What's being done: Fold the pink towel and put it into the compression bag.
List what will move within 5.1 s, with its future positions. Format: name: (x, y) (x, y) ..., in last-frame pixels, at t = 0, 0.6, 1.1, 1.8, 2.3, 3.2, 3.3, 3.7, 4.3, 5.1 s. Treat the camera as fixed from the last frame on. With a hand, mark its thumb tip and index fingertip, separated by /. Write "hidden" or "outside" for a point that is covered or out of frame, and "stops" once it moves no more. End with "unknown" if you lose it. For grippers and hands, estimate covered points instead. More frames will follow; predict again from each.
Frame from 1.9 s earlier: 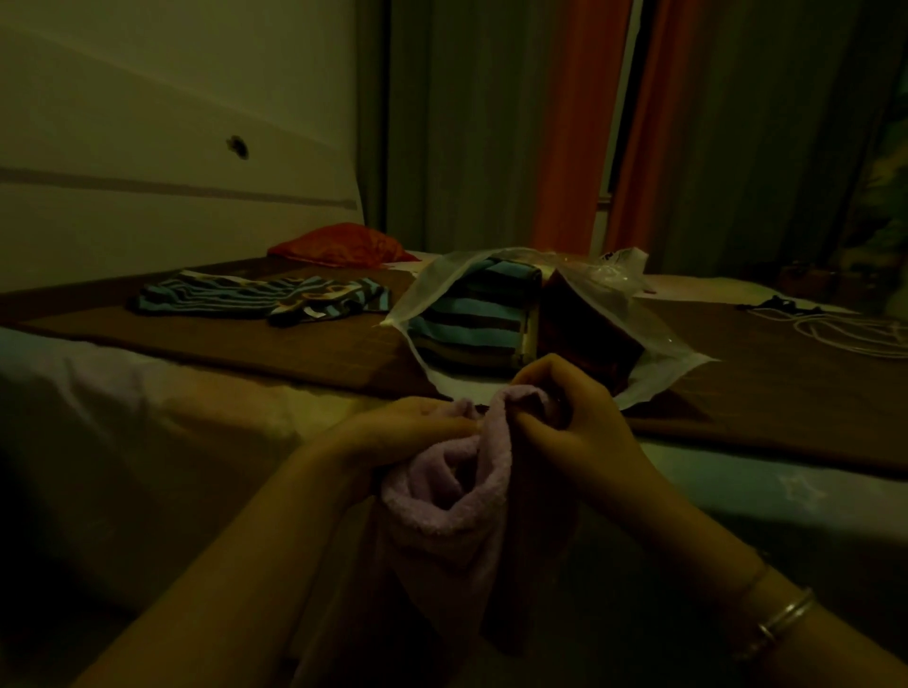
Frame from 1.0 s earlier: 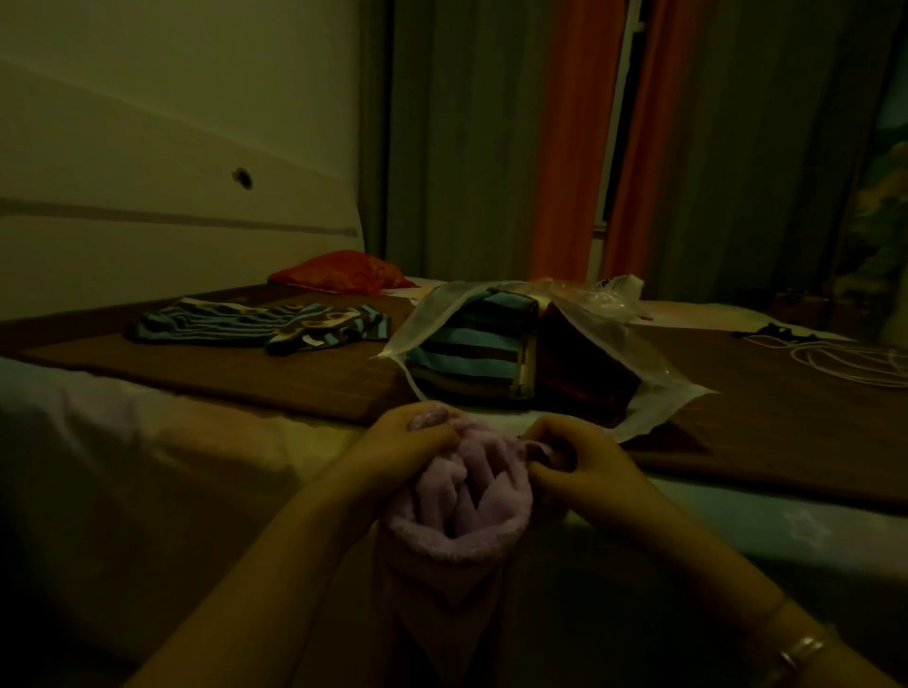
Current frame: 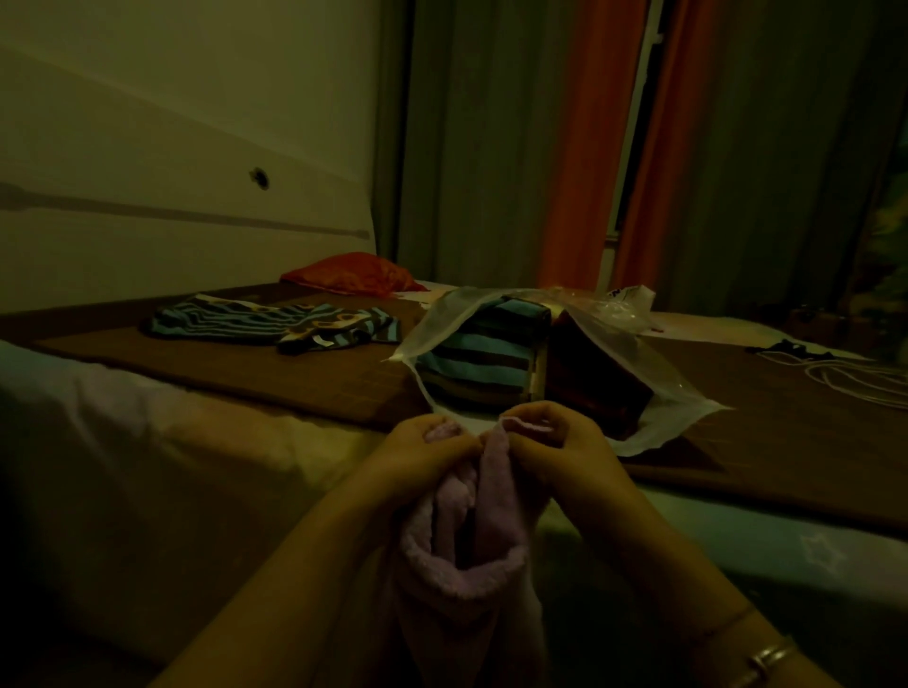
pink towel: (468, 553) (479, 540) (472, 551) (461, 548) (453, 546) (463, 564) (456, 553) (430, 580) (494, 573) (446, 554)
left hand: (484, 441)/(479, 447) (482, 424)/(494, 413) (465, 439)/(450, 421) (305, 454)/(303, 431) (285, 440)/(327, 424) (333, 449)/(314, 466) (326, 421)/(312, 444) (417, 411)/(398, 385) (491, 414)/(495, 424) (404, 433)/(424, 410)
right hand: (497, 434)/(495, 420) (502, 415)/(508, 411) (539, 431)/(536, 418) (622, 435)/(613, 429) (622, 436)/(626, 435) (640, 463)/(602, 468) (635, 460)/(595, 463) (526, 483)/(488, 457) (485, 423)/(495, 431) (525, 517)/(536, 508)

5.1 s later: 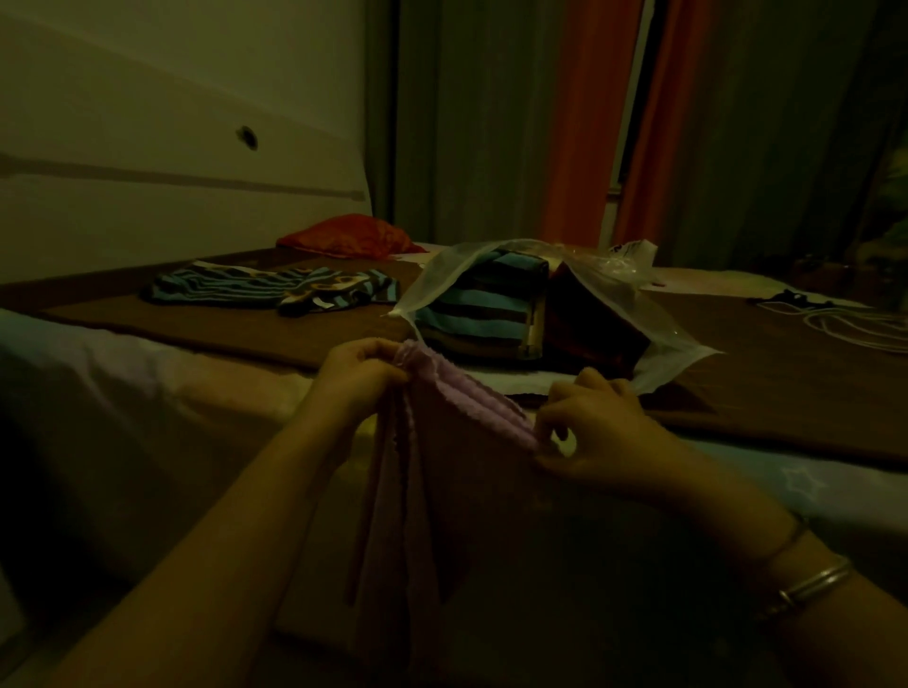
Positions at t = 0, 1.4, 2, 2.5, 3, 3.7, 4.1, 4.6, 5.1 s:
pink towel: (447, 489) (496, 455) (506, 414) (515, 383) (580, 336) (588, 325) (579, 322) (585, 322) (579, 315)
left hand: (405, 381)/(423, 358) (401, 315)/(445, 359) (483, 385)/(468, 312) (491, 331)/(460, 310) (559, 364)/(537, 329) (535, 369)/(500, 316) (513, 360)/(485, 316) (498, 339)/(470, 289) (522, 368)/(504, 320)
right hand: (520, 455)/(531, 446) (526, 385)/(520, 380) (552, 395)/(563, 321) (558, 319)/(566, 309) (624, 292)/(643, 287) (543, 344)/(558, 284) (537, 344)/(551, 283) (536, 350)/(556, 284) (522, 348)/(536, 288)

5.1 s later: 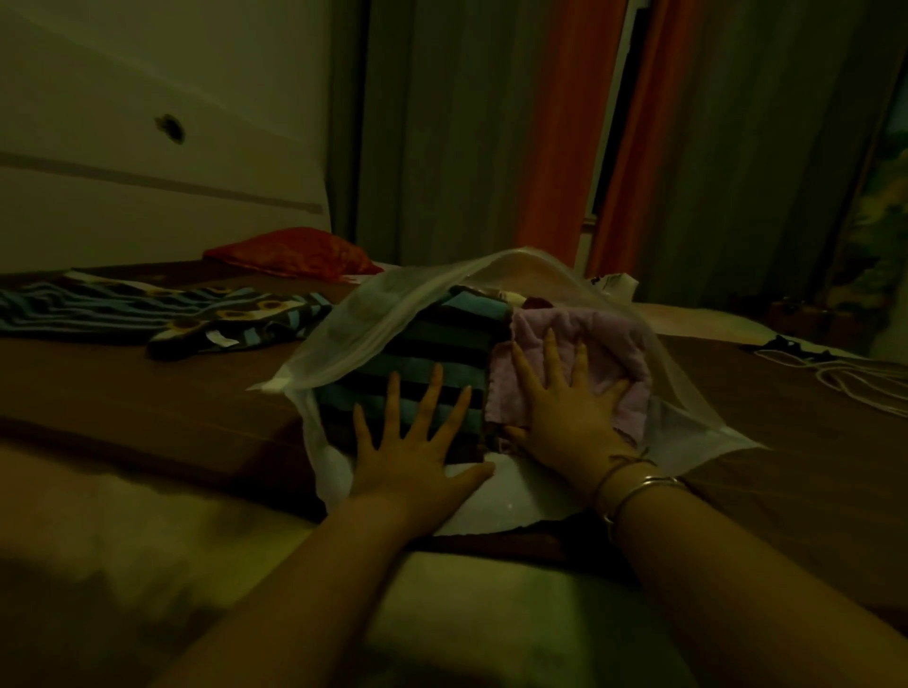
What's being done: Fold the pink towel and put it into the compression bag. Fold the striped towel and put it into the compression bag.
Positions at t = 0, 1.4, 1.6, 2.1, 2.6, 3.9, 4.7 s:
blue and brown striped towel: (238, 322) (213, 321) (144, 352) (8, 425) (299, 606) outside outside
left hand: (495, 461)/(469, 384) (51, 403)/(46, 365) (107, 412)/(64, 333) outside outside (394, 535)/(389, 542) (441, 531)/(485, 514)
right hand: (494, 423)/(516, 337) (146, 339)/(157, 349) (57, 357)/(49, 362) (76, 414)/(94, 309) (179, 53)/(229, 13) (670, 507)/(668, 486) (597, 566)/(553, 571)

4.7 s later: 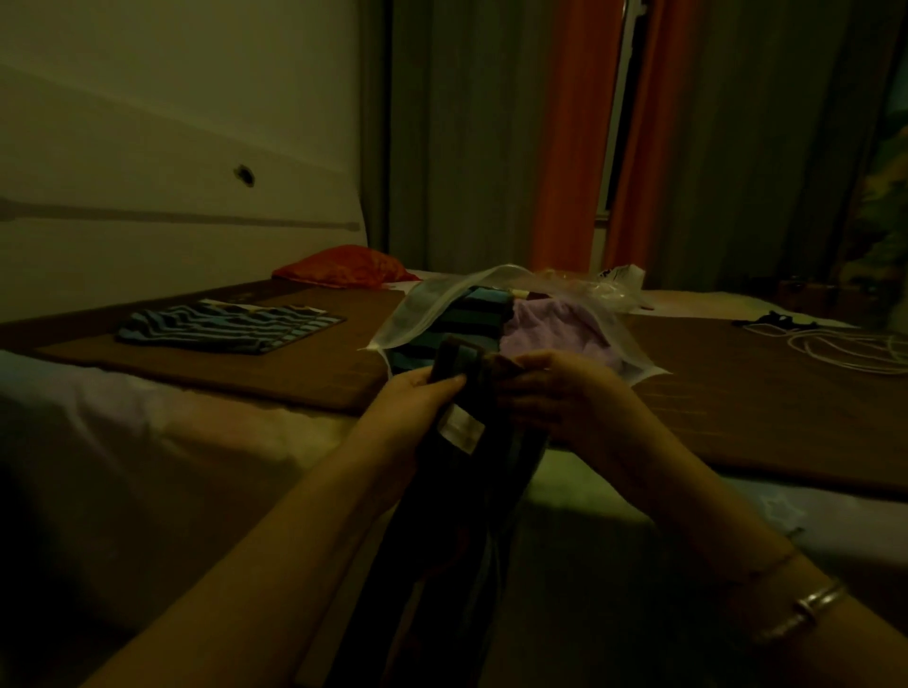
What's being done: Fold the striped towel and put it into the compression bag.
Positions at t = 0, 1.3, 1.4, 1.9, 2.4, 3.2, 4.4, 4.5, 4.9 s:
blue and brown striped towel: (454, 504) (477, 475) (468, 492) (523, 472) (497, 488) (522, 430) (455, 348) (451, 345) (462, 345)
clear plastic compression bag: (514, 323) (514, 323) (514, 323) (514, 323) (514, 323) (514, 323) (525, 340) (524, 341) (537, 352)
left hand: (468, 379)/(486, 378) (417, 341)/(431, 352) (423, 336)/(434, 344) (393, 340)/(446, 388) (452, 372)/(442, 324) (474, 364)/(472, 348) (389, 324)/(385, 341) (387, 328)/(383, 344) (399, 370)/(392, 380)
right hand: (519, 377)/(502, 372) (527, 386)/(567, 342) (520, 395)/(572, 325) (561, 351)/(540, 356) (568, 355)/(586, 357) (555, 382)/(556, 346) (459, 322)/(460, 292) (459, 336)/(461, 289) (441, 367)/(441, 345)

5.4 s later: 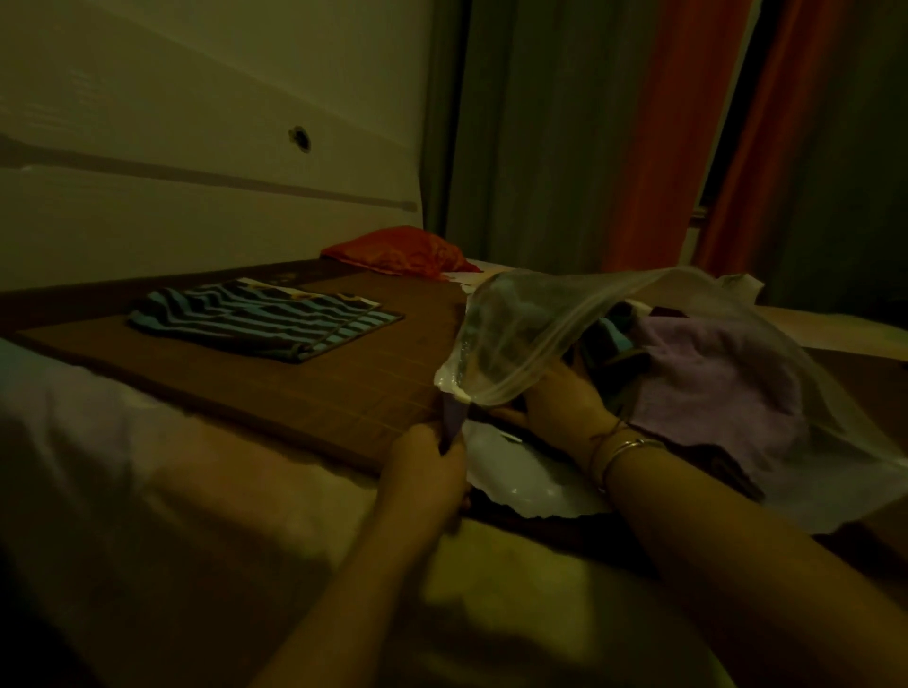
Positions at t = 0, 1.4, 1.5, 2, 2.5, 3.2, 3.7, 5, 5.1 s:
blue and brown striped towel: (560, 369) hidden hidden (611, 389) stops
blue and brown striped towel: (263, 319) (263, 319) (257, 320) (213, 401) outside outside outside outside outside
left hand: (460, 425)/(461, 459) (224, 396)/(245, 388) (224, 397)/(245, 391) (283, 434)/(294, 393) (688, 623)/(724, 499) outside/(840, 556) (865, 546)/(829, 501) (843, 586)/(856, 576) outside
right hand: (494, 416)/(501, 366) (272, 360)/(277, 373) (282, 355)/(287, 382) (311, 417)/(305, 400) (769, 665)/(729, 618) outside/(835, 503) outside/(875, 480) outside outside

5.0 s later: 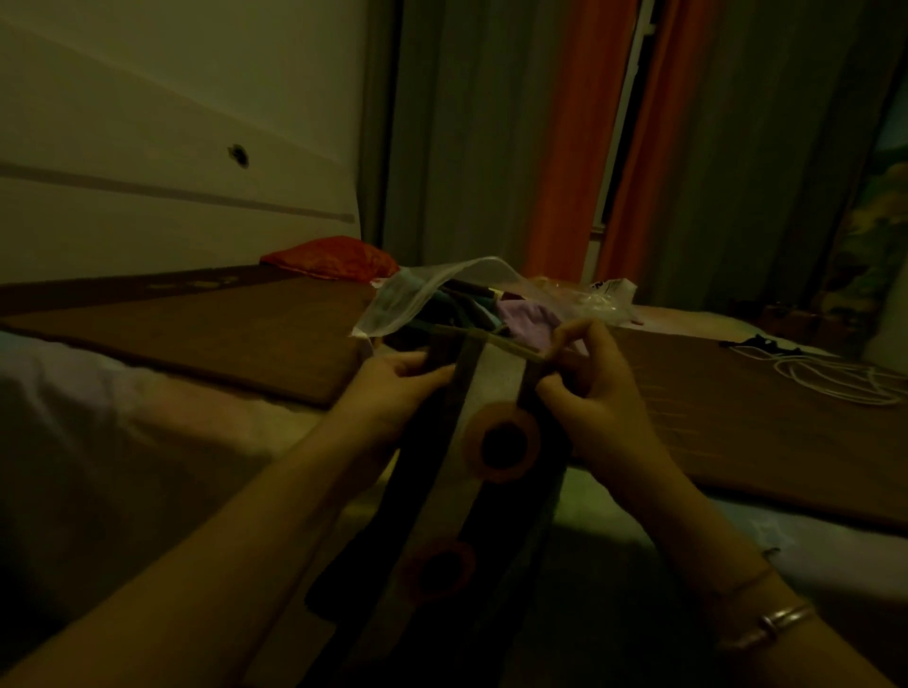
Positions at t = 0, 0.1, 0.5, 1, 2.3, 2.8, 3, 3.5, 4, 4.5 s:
blue and brown striped towel: (461, 504) (465, 517) (472, 517) (473, 525) (374, 480) (401, 519) (401, 532) (469, 527) (458, 536) (433, 531)
left hand: (466, 367)/(475, 366) (488, 376)/(497, 376) (506, 386)/(510, 385) (505, 355)/(533, 397) (254, 290)/(274, 276) (292, 345)/(311, 349) (316, 343)/(321, 358) (455, 360)/(462, 354) (473, 376)/(489, 366) (405, 357)/(423, 343)
right hand: (533, 375)/(543, 351) (523, 387)/(521, 350) (523, 369)/(523, 369) (521, 366)/(531, 367) (571, 424)/(568, 421) (577, 434)/(586, 421) (564, 460)/(587, 477) (499, 412)/(476, 388) (476, 382)/(500, 390) (518, 413)/(543, 415)

